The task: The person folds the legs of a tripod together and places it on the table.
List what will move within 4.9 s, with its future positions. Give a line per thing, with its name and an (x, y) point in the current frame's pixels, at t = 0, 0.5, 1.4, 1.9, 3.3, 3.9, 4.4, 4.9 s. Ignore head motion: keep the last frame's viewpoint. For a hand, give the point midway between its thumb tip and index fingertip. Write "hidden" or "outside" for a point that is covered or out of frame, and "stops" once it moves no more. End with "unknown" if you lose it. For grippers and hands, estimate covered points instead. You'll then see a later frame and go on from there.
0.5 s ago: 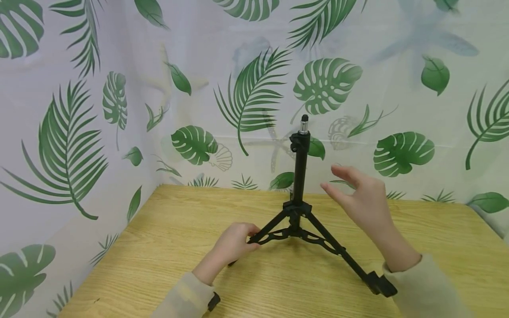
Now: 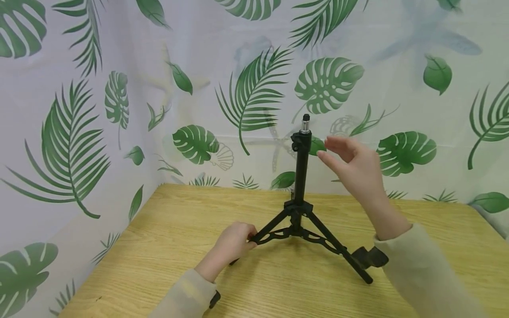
right hand: (323, 147) (309, 128) (306, 133) (307, 138) (302, 147) (302, 152) stops

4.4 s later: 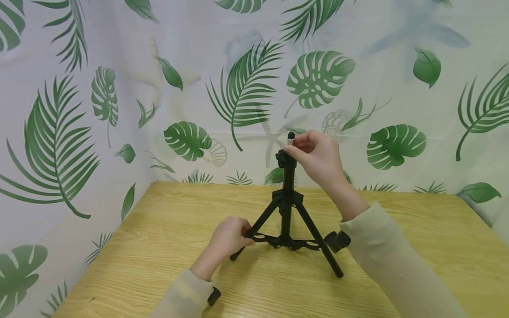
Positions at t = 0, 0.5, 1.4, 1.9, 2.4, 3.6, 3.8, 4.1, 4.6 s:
left hand: (261, 231) (262, 230) (267, 226) (270, 223) (272, 221) (277, 217) (278, 217) stops

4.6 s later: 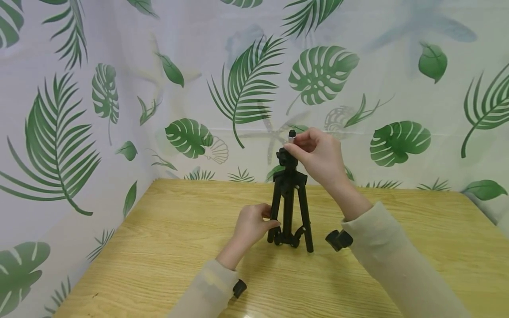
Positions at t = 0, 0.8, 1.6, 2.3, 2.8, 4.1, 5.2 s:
right hand: (295, 146) (295, 147) (306, 150) (316, 188) (305, 201) (305, 212) (300, 210)

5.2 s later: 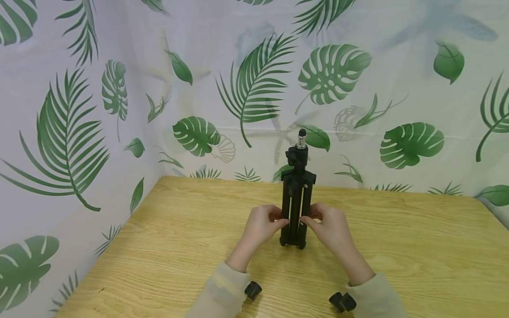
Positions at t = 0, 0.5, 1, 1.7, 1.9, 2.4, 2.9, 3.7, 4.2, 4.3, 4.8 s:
right hand: (308, 211) (307, 211) (317, 206) (315, 202) (314, 201) (311, 202) (312, 207) (314, 213) (313, 215) (312, 215) (308, 212)

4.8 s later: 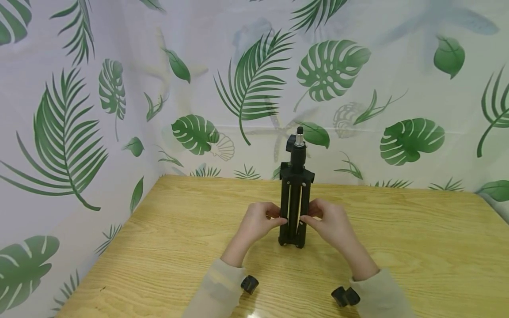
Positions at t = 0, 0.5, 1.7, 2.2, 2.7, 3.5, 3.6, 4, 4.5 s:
right hand: (307, 210) (306, 209) (306, 210) (305, 213) (305, 221) (305, 228) stops

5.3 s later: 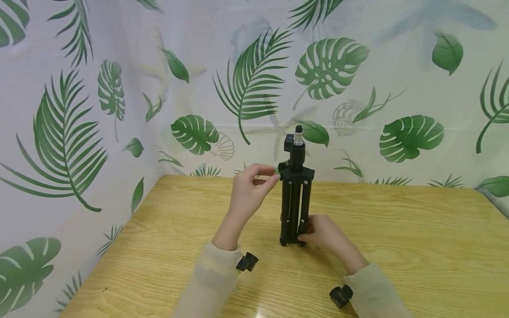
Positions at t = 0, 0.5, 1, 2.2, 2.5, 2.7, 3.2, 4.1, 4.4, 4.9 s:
black tripod stand: (295, 188) (296, 188) (297, 189) (285, 213) (290, 220) (291, 223) stops
left hand: (284, 172) (297, 144) (306, 135) (242, 195) (246, 210) (247, 215) stops
right hand: (304, 227) (304, 228) (304, 228) (336, 220) (340, 221) stops

